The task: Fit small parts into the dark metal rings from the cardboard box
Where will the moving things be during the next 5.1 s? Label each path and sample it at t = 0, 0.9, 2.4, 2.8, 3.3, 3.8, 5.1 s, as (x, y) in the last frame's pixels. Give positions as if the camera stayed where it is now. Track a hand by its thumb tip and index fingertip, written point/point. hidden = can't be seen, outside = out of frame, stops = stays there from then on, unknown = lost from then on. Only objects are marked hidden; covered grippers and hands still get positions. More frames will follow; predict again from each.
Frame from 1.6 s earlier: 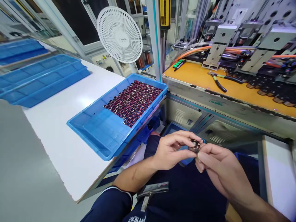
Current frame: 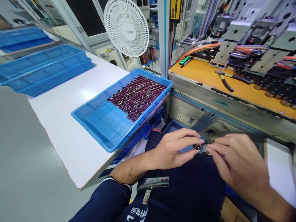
copper-wound metal stator: (199, 146) (198, 148) (175, 131) (178, 129) (183, 131) (183, 133) (180, 134)
green and black cutting pliers: (226, 78) (226, 78) (224, 80) (224, 128) (198, 159) (196, 155) (200, 155)
left hand: (199, 153)/(205, 145) (201, 159)/(204, 148) (175, 137)/(179, 132) (179, 136)/(181, 130) (183, 136)/(187, 130) (182, 138)/(186, 133) (183, 144)/(176, 133)
right hand: (209, 149)/(208, 150) (214, 159)/(209, 158) (217, 89)/(226, 84) (221, 135)/(220, 117) (199, 180)/(197, 152) (197, 173)/(194, 147) (202, 170)/(196, 149)

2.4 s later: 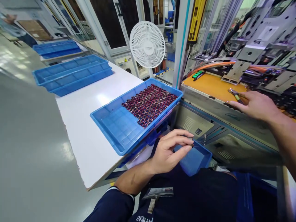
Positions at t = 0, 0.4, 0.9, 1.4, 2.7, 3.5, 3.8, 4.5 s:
copper-wound metal stator: (191, 143) (193, 142) (199, 144) (198, 146) (195, 147) stops
green and black cutting pliers: (237, 96) (238, 144) (212, 173) (209, 168) (214, 168) (209, 170) stops
left hand: (191, 149)/(195, 144) (194, 148)/(197, 142) (198, 149)/(203, 143) (197, 151)/(202, 147) (198, 157)/(193, 145) (194, 157)/(190, 143) stops
right hand: (229, 104)/(239, 99) (235, 152)/(235, 133) (212, 197)/(211, 167) (211, 189)/(208, 161) (216, 187)/(211, 163) (218, 197)/(209, 168) (218, 196)/(210, 167) (216, 190)/(206, 165)

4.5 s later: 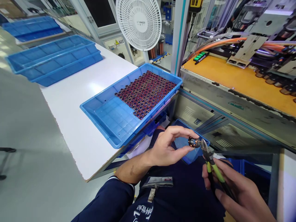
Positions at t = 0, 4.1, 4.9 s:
green and black cutting pliers: (210, 164) (276, 86) (276, 86)
left hand: (194, 152)/(191, 135) outside unknown

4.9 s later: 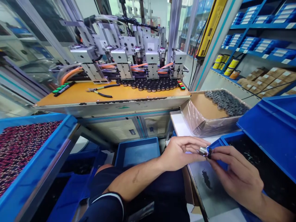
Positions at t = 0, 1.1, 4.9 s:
dark metal ring: (203, 151) (204, 160) (189, 153)
small black plastic insert: (210, 154) (209, 162) hidden
left hand: (207, 165)/(208, 148) (211, 178)/(207, 154) (196, 169)/(193, 149)
right hand: (211, 159)/(209, 159) (212, 165)/(209, 158) (245, 144)/(242, 141)

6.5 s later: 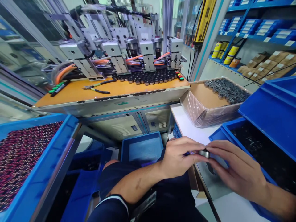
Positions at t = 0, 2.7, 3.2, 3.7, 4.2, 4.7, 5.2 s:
dark metal ring: hidden hidden (224, 106) (180, 137) (206, 148) stops
left hand: (209, 162)/(208, 148) (228, 104)/(230, 103) (231, 111)/(227, 105) (187, 151)/(186, 134) (213, 163)/(208, 143) (213, 164)/(209, 144) (213, 166)/(209, 145)

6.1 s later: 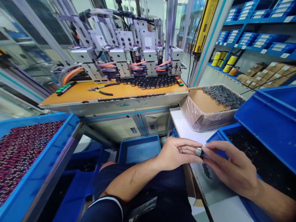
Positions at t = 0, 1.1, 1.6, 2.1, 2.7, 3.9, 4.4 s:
dark metal ring: (198, 152) (183, 143) (183, 142) (190, 144) (195, 149) (186, 146) (190, 152)
small black plastic insert: (202, 154) hidden (180, 141) (186, 143) (192, 148) hidden hidden
small black plastic insert: hidden hidden hidden (207, 145) (199, 150) hidden hidden
left hand: (205, 166)/(202, 147) (188, 152)/(184, 143) (193, 159)/(192, 139) (197, 159)/(196, 141) (202, 163)/(199, 145) (194, 158)/(193, 144) (195, 171)/(198, 149)

